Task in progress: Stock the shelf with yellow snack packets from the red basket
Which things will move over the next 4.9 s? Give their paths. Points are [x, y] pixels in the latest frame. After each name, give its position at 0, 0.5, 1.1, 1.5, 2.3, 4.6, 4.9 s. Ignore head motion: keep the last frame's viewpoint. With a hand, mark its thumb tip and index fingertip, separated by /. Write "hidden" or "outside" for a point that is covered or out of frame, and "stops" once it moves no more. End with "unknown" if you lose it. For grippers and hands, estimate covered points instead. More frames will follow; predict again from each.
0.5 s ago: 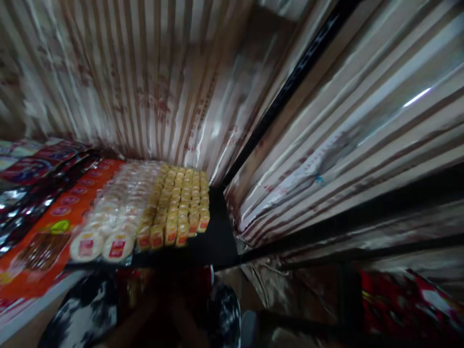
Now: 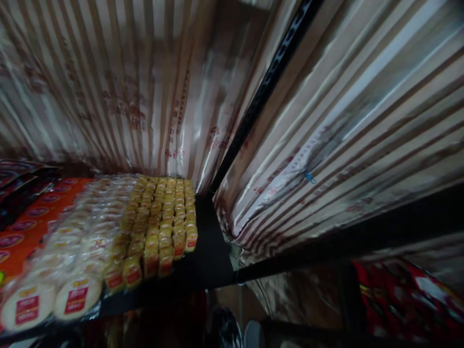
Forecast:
yellow snack packet with red label: hidden [145, 316] [195, 268] [192, 250] [191, 244] [190, 248] [190, 248]

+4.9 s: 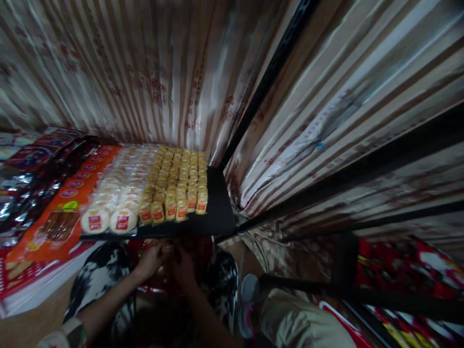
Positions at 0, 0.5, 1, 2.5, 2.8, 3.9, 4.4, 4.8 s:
yellow snack packet with red label: [167, 249] [186, 245] [193, 213] stops
left hand: [168, 252]/[171, 247] [178, 247]/[180, 237] [188, 238]/[194, 224] [184, 235]/[193, 219] [186, 235]/[194, 219] unknown
right hand: [171, 257]/[170, 245] [190, 249]/[188, 237] [198, 219]/[199, 209] [198, 218]/[195, 212] [198, 219]/[194, 211] [180, 272]/[176, 273] [182, 275]/[176, 275] unknown

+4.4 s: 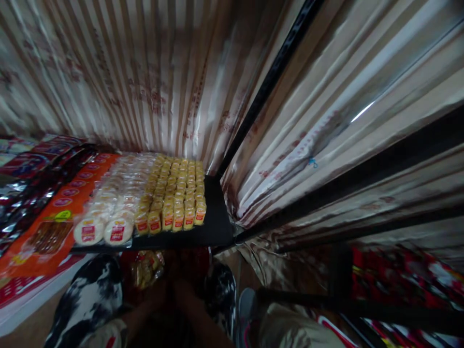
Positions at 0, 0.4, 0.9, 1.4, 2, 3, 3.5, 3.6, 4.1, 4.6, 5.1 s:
yellow snack packet with red label: hidden hidden [180, 259] [213, 213] [214, 176] [207, 170] stops

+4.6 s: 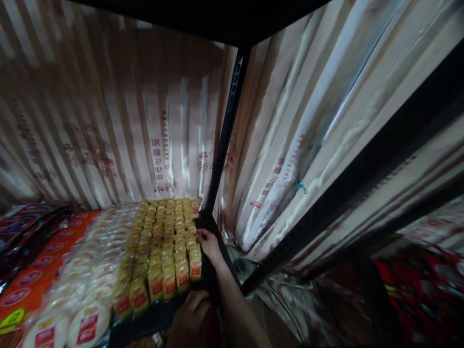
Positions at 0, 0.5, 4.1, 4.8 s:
left hand: [199, 314]/[213, 308] [200, 316]/[211, 305] [176, 347]/outside [195, 326]/[194, 297]
right hand: [197, 234]/[195, 232] [199, 232]/[194, 237] outside [212, 347]/[206, 312]

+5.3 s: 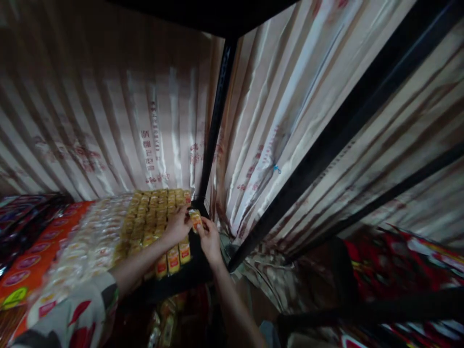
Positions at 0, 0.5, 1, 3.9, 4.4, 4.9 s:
yellow snack packet with red label: [196, 220] [193, 203] [192, 201] [188, 203] stops
left hand: [189, 221]/[192, 206] [193, 212]/[195, 207] [191, 210]/[194, 206] unknown
right hand: [200, 225]/[199, 218] [194, 207]/[194, 203] [191, 204]/[190, 201] unknown

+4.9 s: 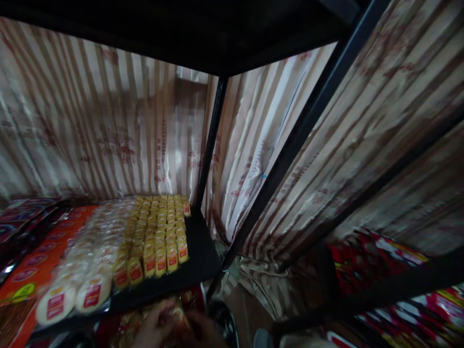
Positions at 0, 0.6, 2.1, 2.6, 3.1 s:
yellow snack packet with red label: [179, 318] [196, 225] [188, 215] stops
left hand: [178, 317]/[177, 311] [194, 222]/[198, 217] unknown
right hand: [179, 336]/[174, 324] [198, 229]/[198, 221] [189, 215]/[190, 209] [189, 218]/[190, 212] [199, 221]/[198, 218]

